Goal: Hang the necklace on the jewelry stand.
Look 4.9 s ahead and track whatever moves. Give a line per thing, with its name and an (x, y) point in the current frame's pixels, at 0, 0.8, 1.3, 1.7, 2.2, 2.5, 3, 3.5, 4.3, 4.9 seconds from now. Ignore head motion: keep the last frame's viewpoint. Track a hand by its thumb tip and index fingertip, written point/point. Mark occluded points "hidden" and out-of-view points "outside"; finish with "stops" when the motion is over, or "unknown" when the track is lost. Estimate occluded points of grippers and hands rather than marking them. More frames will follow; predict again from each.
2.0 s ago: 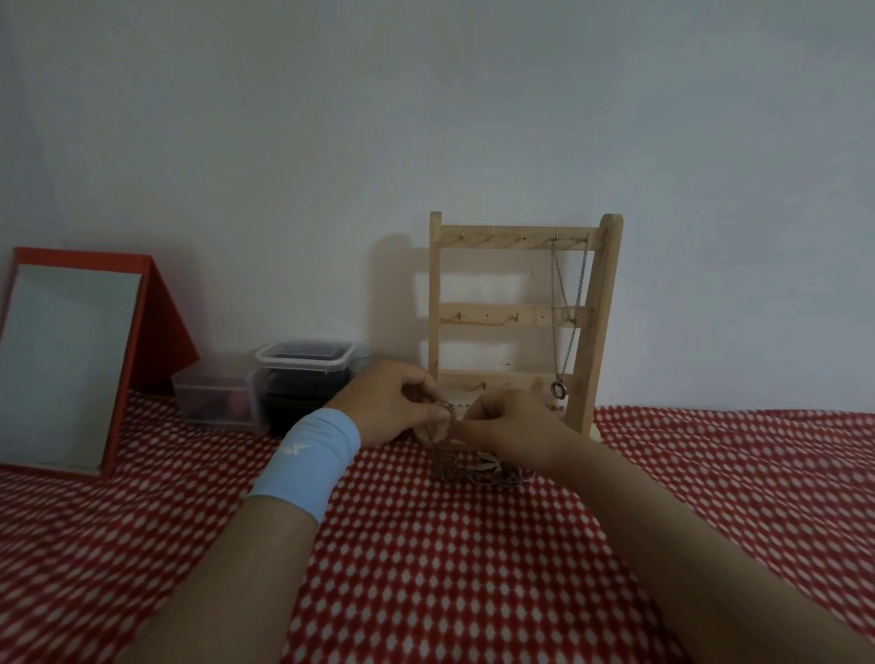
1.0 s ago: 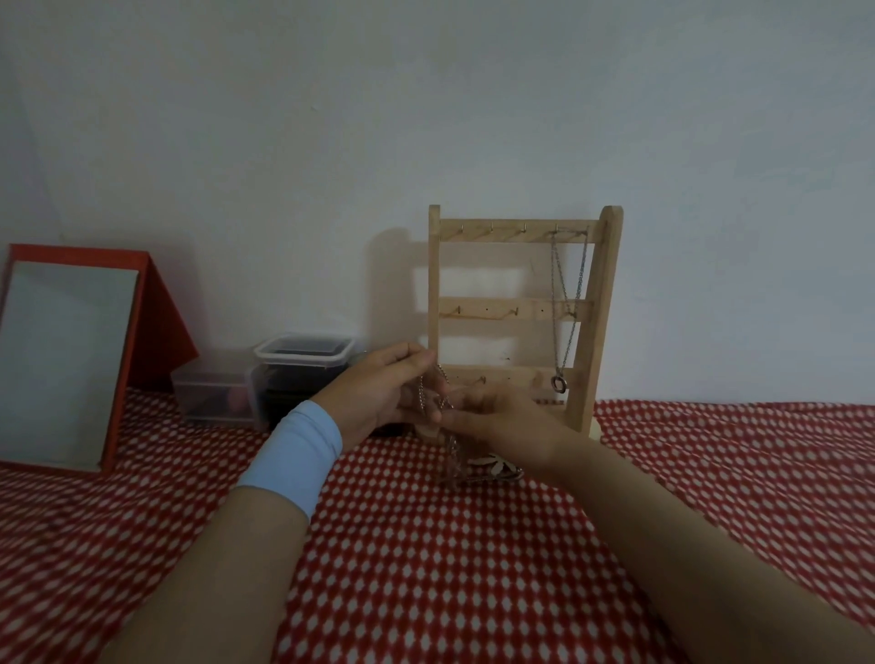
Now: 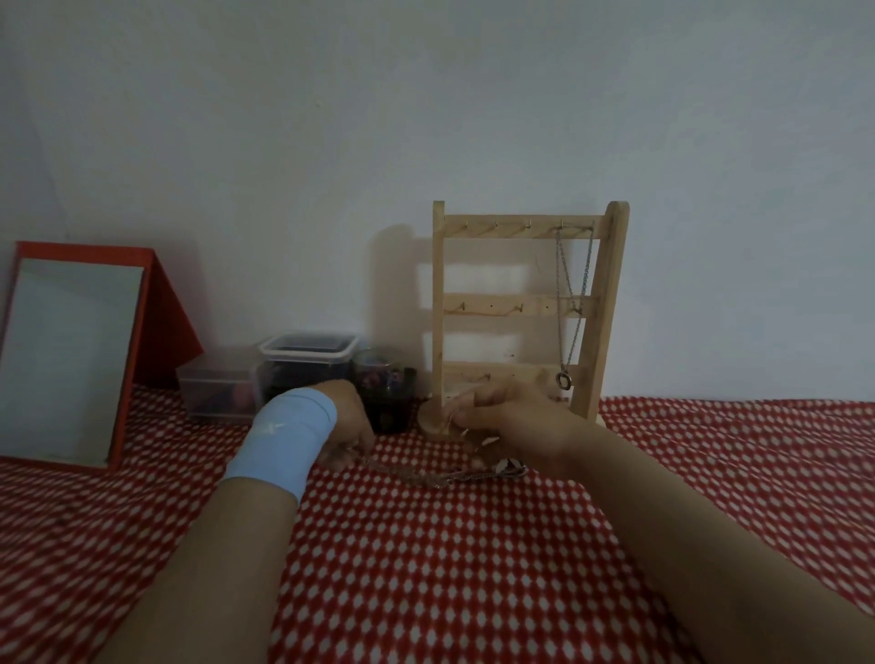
necklace with leaf pendant: (485, 465) (432, 456) (459, 434) (523, 457) (456, 453) (462, 446) (474, 432) (452, 416) (453, 416) (499, 442)
silver link chain: (390, 468) (381, 457) (421, 444) (405, 456) (424, 434) (407, 449) (426, 456) (413, 423) (370, 431) (394, 476)
left hand: (364, 441)/(364, 440) (410, 430)/(411, 435) (448, 404)/(452, 417) (441, 431)/(448, 425) (432, 403)/(448, 408) (395, 409)/(409, 430) (455, 408)/(454, 422) (411, 363)/(422, 379) (400, 372)/(401, 393) (433, 419)/(441, 410)
right hand: (457, 412)/(442, 423) (476, 461)/(466, 460) (443, 429)/(427, 415) (465, 419)/(464, 435) (441, 446)/(436, 453) (448, 415)/(458, 442) (459, 376)/(450, 415) (454, 402)/(457, 424) (468, 398)/(471, 415) (467, 370)/(456, 390)

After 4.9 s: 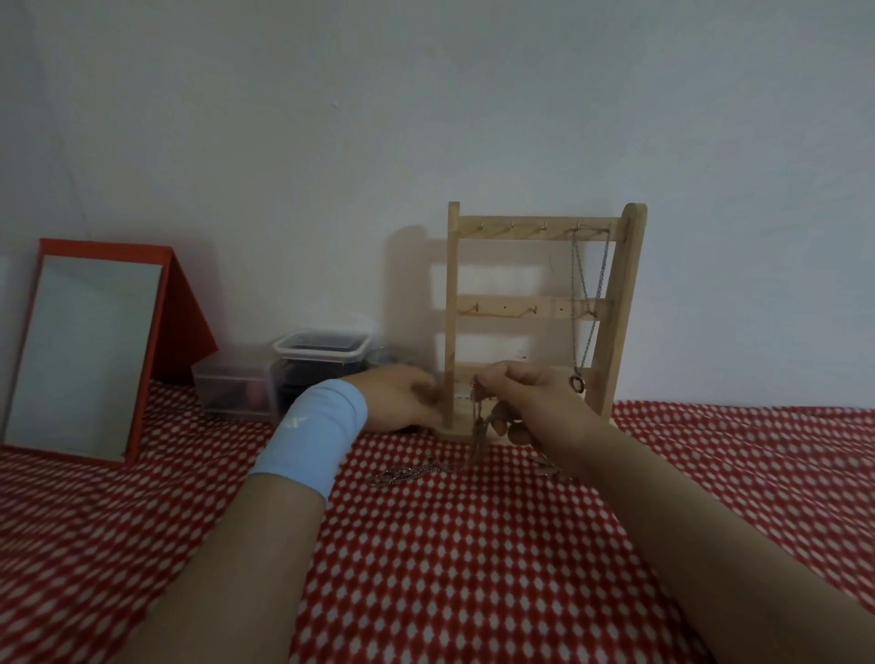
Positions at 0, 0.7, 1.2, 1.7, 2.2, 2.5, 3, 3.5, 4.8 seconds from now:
necklace with leaf pendant: (513, 445) (534, 463) (517, 446) (529, 458) (528, 446) (528, 461) (443, 467) (534, 499) (506, 455)
silver link chain: (406, 475) (406, 475) (406, 475) (375, 443) (384, 494) (356, 466) (399, 480) (437, 472) (424, 434)
left hand: (447, 420)/(454, 412) (445, 448)/(447, 438) (452, 388)/(457, 401) (357, 407)/(382, 417) (485, 444)/(485, 450) (408, 446)/(392, 449) (441, 461)/(444, 443) (450, 445)/(447, 454) (446, 402)/(451, 396)
right hand: (482, 372)/(469, 391) (466, 427)/(461, 429) (469, 425)/(475, 403) (475, 426)/(466, 426) (487, 381)/(481, 394) (487, 434)/(486, 441) (446, 481)/(437, 463) (477, 466)/(472, 463) (474, 409)/(471, 417)

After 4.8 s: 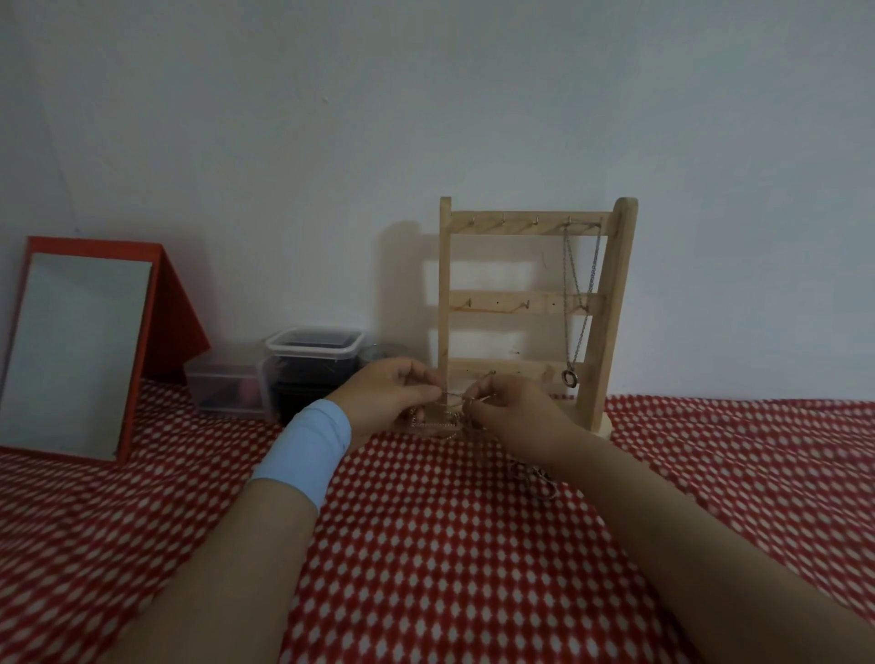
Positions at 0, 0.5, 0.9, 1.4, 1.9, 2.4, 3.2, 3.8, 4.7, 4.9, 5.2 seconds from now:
necklace with leaf pendant: (499, 449) (510, 452) (452, 443) (493, 463) (494, 458) (500, 450) (465, 432) (467, 436) (469, 431) (482, 437) (491, 442)
left hand: (439, 397)/(444, 391) (456, 404)/(465, 411) (375, 364)/(376, 378) (458, 431)/(457, 417) (459, 394)/(454, 427) (464, 414)/(462, 395) (460, 391)/(465, 388) (470, 391)/(478, 379) (455, 387)/(465, 393) (450, 386)/(462, 387) (459, 382)/(462, 386)
right hand: (468, 403)/(464, 412) (468, 408)/(469, 391) (457, 448)/(451, 442) (452, 432)/(451, 442) (458, 427)/(455, 427) (468, 403)/(465, 418) (470, 395)/(463, 398) (468, 393)/(469, 392) (466, 387)/(467, 385) (459, 388)/(464, 395) (457, 396)/(471, 401)

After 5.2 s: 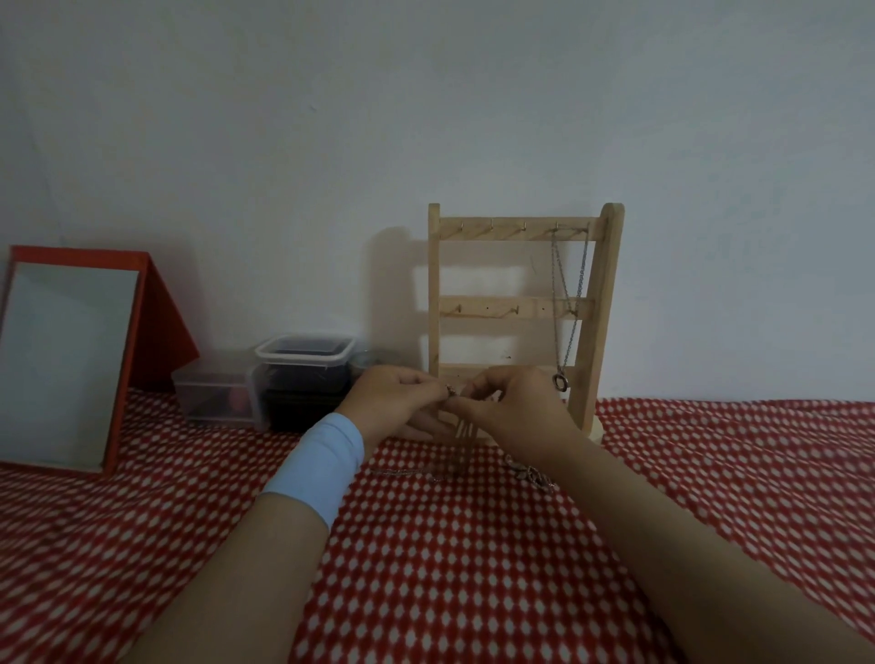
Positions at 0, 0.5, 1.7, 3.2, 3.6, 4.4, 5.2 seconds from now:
necklace with leaf pendant: (481, 449) (494, 443) (438, 443) (486, 448) (479, 450) (486, 452) (486, 444)
left hand: (449, 389)/(453, 393) (449, 393)/(471, 401) (406, 408)/(386, 440) (423, 407)/(397, 410) (415, 427)/(409, 417) (450, 417)/(454, 428) (449, 401)/(449, 419)
right hand: (447, 403)/(462, 408) (467, 373)/(460, 380) (448, 426)/(436, 440) (466, 403)/(463, 437) (460, 401)/(449, 427) (450, 406)/(447, 429) (461, 394)/(454, 421)

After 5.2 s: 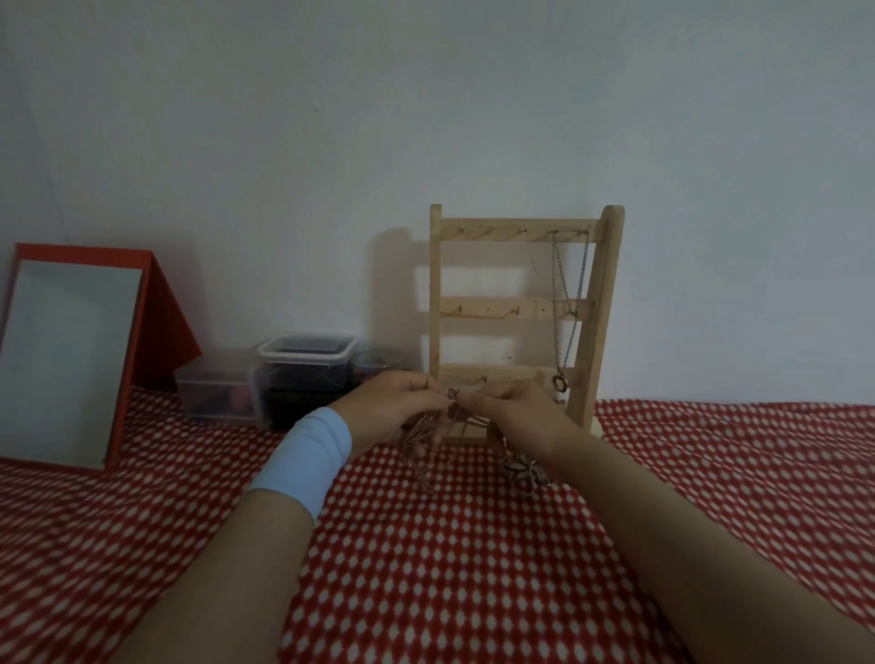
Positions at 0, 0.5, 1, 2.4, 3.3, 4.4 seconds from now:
necklace with leaf pendant: (485, 442) (483, 440) (491, 440) (480, 453) (462, 455) (467, 525)
left hand: (450, 399)/(450, 417) (444, 407)/(443, 421) (391, 431)/(372, 444) (428, 428)/(437, 436) (444, 433)/(448, 413) (400, 505)/(407, 491)
right hand: (461, 392)/(454, 419) (462, 393)/(452, 414) (474, 377)/(458, 407) (450, 431)/(442, 427) (451, 409)/(447, 430) (428, 492)/(420, 487)

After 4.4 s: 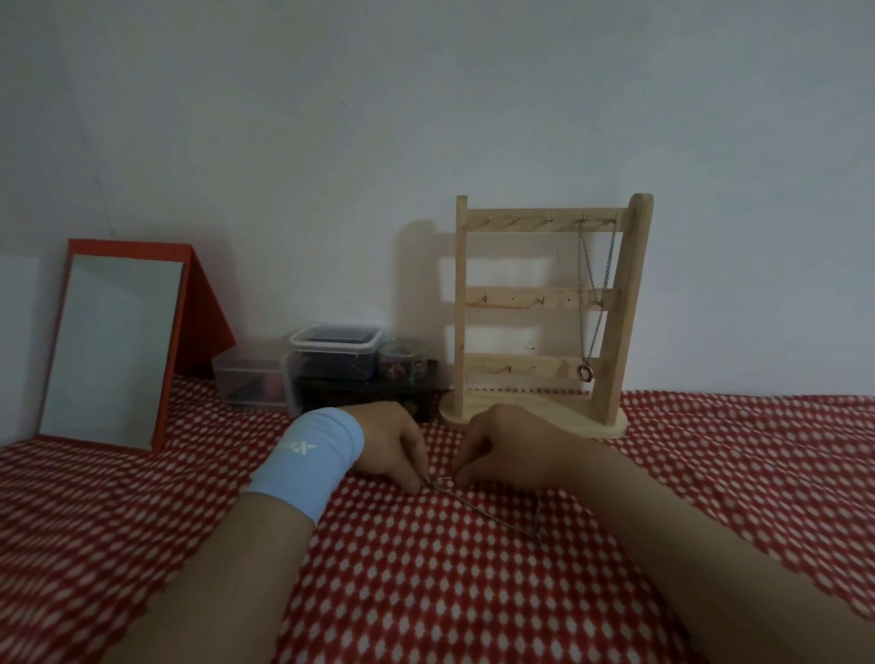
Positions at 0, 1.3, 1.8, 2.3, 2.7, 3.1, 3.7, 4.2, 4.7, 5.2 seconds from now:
necklace with leaf pendant: (492, 509) (540, 451) (544, 417) (520, 361) (558, 380) (558, 388) (559, 334) (556, 279) (550, 311) (547, 329)
left hand: (426, 488)/(433, 476) (489, 420)/(499, 392) (466, 310)/(464, 329) (417, 200)/(434, 173) (536, 225)/(536, 180) (582, 189)/(585, 223) (547, 204)/(520, 228) (514, 184)/(519, 202) (506, 215)/(504, 230) (533, 286)/(527, 307)
right hand: (453, 477)/(446, 472) (472, 379)/(477, 407) (503, 350)/(539, 374) (543, 337)/(549, 381) (536, 261)/(528, 300) (562, 210)/(554, 178) (595, 206)/(650, 224) (613, 183)/(607, 202) (601, 216)/(598, 243) (568, 281)/(565, 285)

